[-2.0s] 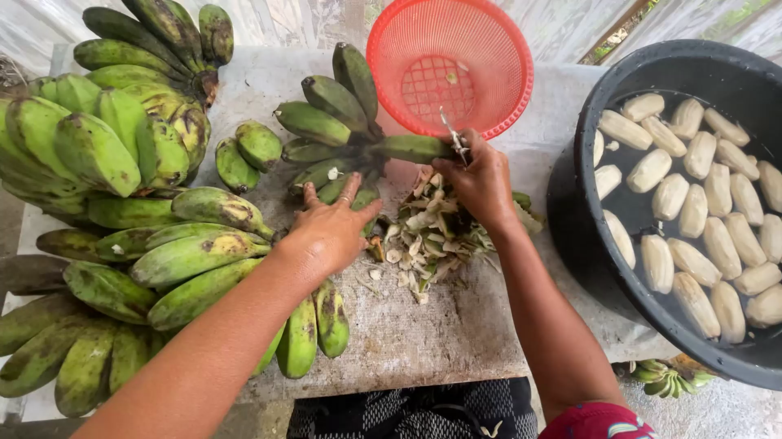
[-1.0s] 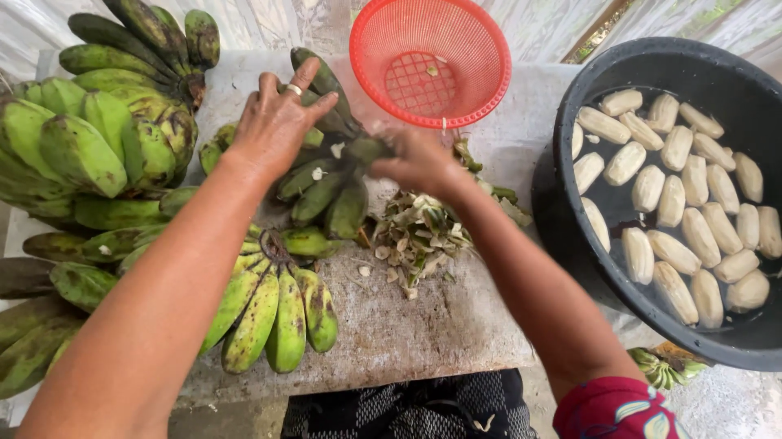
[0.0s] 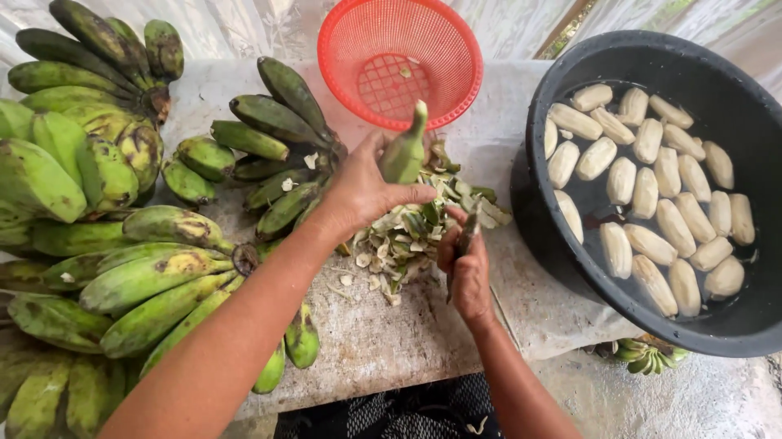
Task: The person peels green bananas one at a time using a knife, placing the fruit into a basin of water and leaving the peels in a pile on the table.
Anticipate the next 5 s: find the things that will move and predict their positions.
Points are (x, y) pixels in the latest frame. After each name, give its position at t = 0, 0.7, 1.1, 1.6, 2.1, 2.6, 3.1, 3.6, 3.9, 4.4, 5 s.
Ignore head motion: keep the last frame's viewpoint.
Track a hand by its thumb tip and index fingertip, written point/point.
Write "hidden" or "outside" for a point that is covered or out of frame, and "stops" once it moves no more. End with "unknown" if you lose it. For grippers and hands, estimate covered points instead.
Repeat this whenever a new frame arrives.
green banana: (404, 152) (415, 194) (420, 185) (424, 184) (441, 217) (384, 158) (392, 167) (391, 166) (387, 162) (394, 165) (395, 170)
knife: (463, 246) (444, 231) (448, 230) (457, 212) (477, 202) (428, 228) (416, 212) (416, 214) (414, 207) (444, 211) (479, 224)
left hand: (435, 196)/(403, 153) (411, 216)/(403, 171) (401, 180)/(406, 160) (404, 190)/(421, 161) (462, 223)/(451, 194) (376, 137)/(385, 142) (379, 150)/(401, 159) (376, 150)/(398, 159) (379, 154)/(390, 149) (392, 161)/(409, 147) (394, 157)/(397, 141)
right hand: (471, 258)/(449, 205) (436, 219)/(437, 189) (441, 217)/(441, 180) (478, 176)/(458, 204) (497, 170)/(479, 200) (415, 239)/(445, 174) (395, 226)/(431, 160) (396, 225)/(431, 159) (403, 212)/(434, 155) (472, 188)/(432, 158) (499, 202)/(495, 160)

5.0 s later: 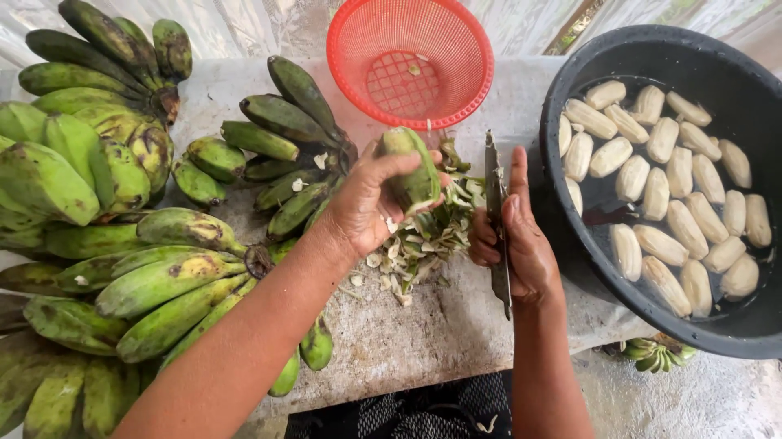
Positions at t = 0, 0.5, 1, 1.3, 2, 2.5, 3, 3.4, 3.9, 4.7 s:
green banana: (411, 169) (401, 164) (400, 165) (415, 163) (411, 168) (420, 175) (433, 160) stops
knife: (497, 224) (487, 231) (484, 227) (437, 230) (441, 224) (464, 231) (478, 235) (462, 218) (480, 226) (469, 223)
left hand: (411, 157)/(413, 139) (391, 132)/(408, 141) (403, 137)/(407, 137) (401, 135)/(409, 132) (395, 139)/(410, 141) (403, 151)/(419, 136) (454, 179)/(444, 134) (448, 185)/(444, 131) (451, 172)/(453, 139) (442, 169)/(441, 138)
right hand: (519, 203)/(514, 158) (483, 214)/(480, 167) (484, 217)/(471, 175) (417, 247)/(442, 177) (424, 246)/(437, 189) (465, 210)/(451, 180) (478, 199)/(462, 153) (467, 190)/(452, 155) (497, 175)/(460, 191) (478, 195)/(458, 172)

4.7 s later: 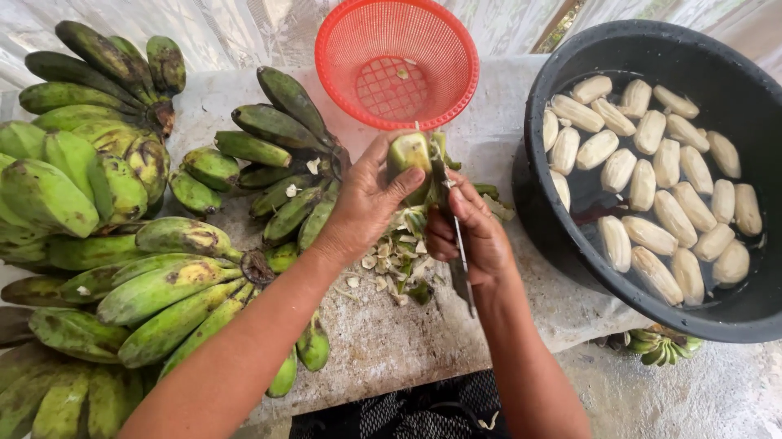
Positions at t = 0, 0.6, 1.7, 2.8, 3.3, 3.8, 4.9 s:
green banana: (412, 165) (409, 166) (413, 200) (387, 174) (386, 170) (388, 169) (399, 165)
knife: (452, 223) (442, 230) (482, 244) (419, 230) (424, 254) (432, 249) (444, 234)
left hand: (422, 171)/(421, 141) (413, 168)/(413, 137) (404, 170)/(424, 166) (378, 155)/(381, 144) (379, 153)/(374, 133) (394, 157)/(389, 139) (424, 186)/(411, 139)
right hand: (459, 195)/(440, 174) (445, 199)/(426, 171) (493, 206)/(469, 202) (403, 243)/(413, 196) (427, 224)/(425, 184) (426, 223)/(413, 195) (439, 216)/(430, 163)

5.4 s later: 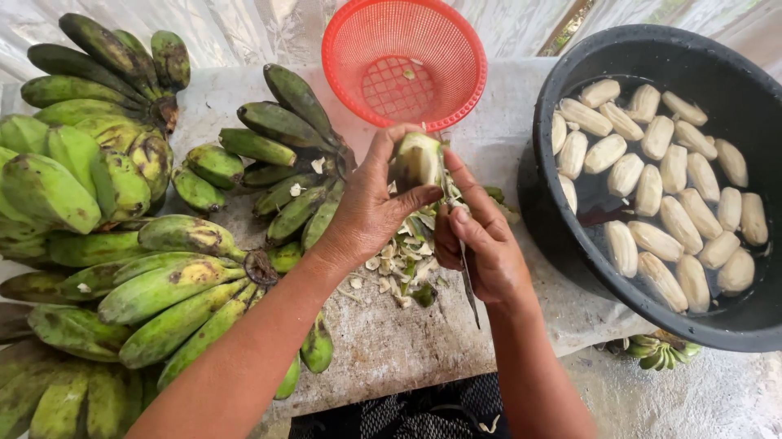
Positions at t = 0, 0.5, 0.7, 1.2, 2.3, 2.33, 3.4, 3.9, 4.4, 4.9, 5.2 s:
green banana: (418, 165) (428, 182) (427, 179) (404, 158) (417, 170) (416, 170) (400, 171) (404, 166) (424, 178) stops
knife: (459, 238) (455, 231) (468, 225) (441, 248) (455, 250) (457, 248) (426, 239) (437, 251) (461, 243) (454, 239) (459, 242)
left hand: (443, 191)/(422, 134) (449, 202)/(440, 154) (442, 209)/(431, 157) (391, 143)/(411, 135) (410, 162)/(419, 131) (409, 163)/(418, 132) (387, 153)/(404, 134) (395, 155)/(400, 128) (426, 191)/(427, 139) (438, 202)/(431, 139) (445, 206)/(437, 140)
right hand: (457, 214)/(448, 160) (465, 197)/(447, 189) (480, 179)/(448, 204) (429, 248)/(444, 185) (479, 207)/(435, 207) (479, 207)/(438, 210) (410, 255)/(417, 221) (434, 229)/(432, 188) (450, 235)/(464, 171) (448, 222)/(445, 174) (459, 219)/(445, 174)

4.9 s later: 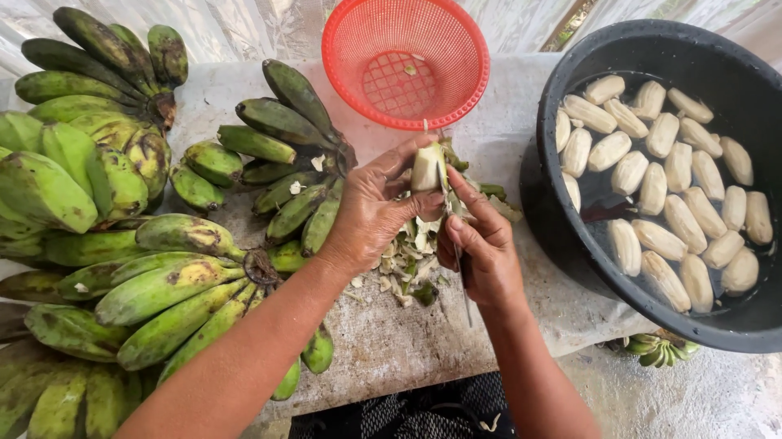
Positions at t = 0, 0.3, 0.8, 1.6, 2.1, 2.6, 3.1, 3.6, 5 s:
green banana: (428, 174) (430, 175) (429, 195) (432, 199) (430, 204) (432, 214) (414, 186) (423, 177) (437, 180)
knife: (457, 238) (463, 241) (475, 250) (486, 245) (468, 237) (472, 250) (460, 268) (452, 247) (468, 249)
left hand: (441, 200)/(435, 135) (449, 204)/(441, 137) (438, 214)/(445, 155) (431, 199)/(449, 167) (432, 199)/(447, 184) (437, 209)/(451, 190) (405, 167)/(420, 153) (409, 160)/(427, 146) (434, 177)/(444, 142)
right hand: (451, 221)/(448, 172) (463, 218)/(448, 171) (477, 232)/(451, 191) (478, 227)/(465, 188) (455, 226)/(455, 177) (489, 207)/(461, 226) (454, 254)/(442, 198) (442, 245)/(454, 195) (490, 216)/(463, 209)

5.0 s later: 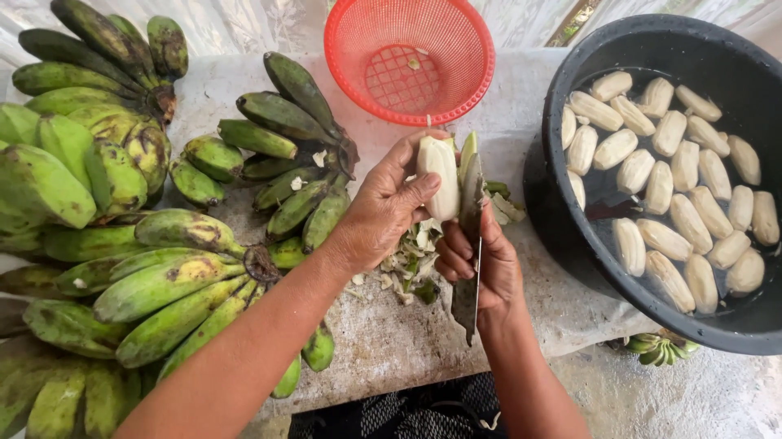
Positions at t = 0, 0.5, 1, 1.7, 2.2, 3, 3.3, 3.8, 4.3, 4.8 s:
green banana: (439, 177) (437, 172) (422, 165) (428, 181) (427, 190) (434, 181) (437, 181) (440, 193) (435, 176) (442, 182)
knife: (469, 246) (471, 246) (457, 242) (483, 259) (475, 249) (460, 242) (461, 233) (487, 241) (459, 244) (478, 245)
left hand: (436, 174)/(446, 139) (425, 167)/(432, 131) (405, 153)/(419, 129) (413, 161)/(440, 142) (423, 179)/(437, 149) (444, 200)/(441, 149) (447, 202)/(445, 159) (454, 217)/(453, 172) (449, 198)/(445, 150) (452, 202)/(455, 157)
right hand: (492, 213)/(465, 206) (498, 204)/(454, 212) (449, 236)/(455, 191) (503, 226)/(458, 209) (482, 228)/(472, 172) (454, 227)/(459, 172) (469, 211)/(457, 180) (501, 195)/(460, 216) (463, 227)/(455, 186) (494, 200)/(464, 218)

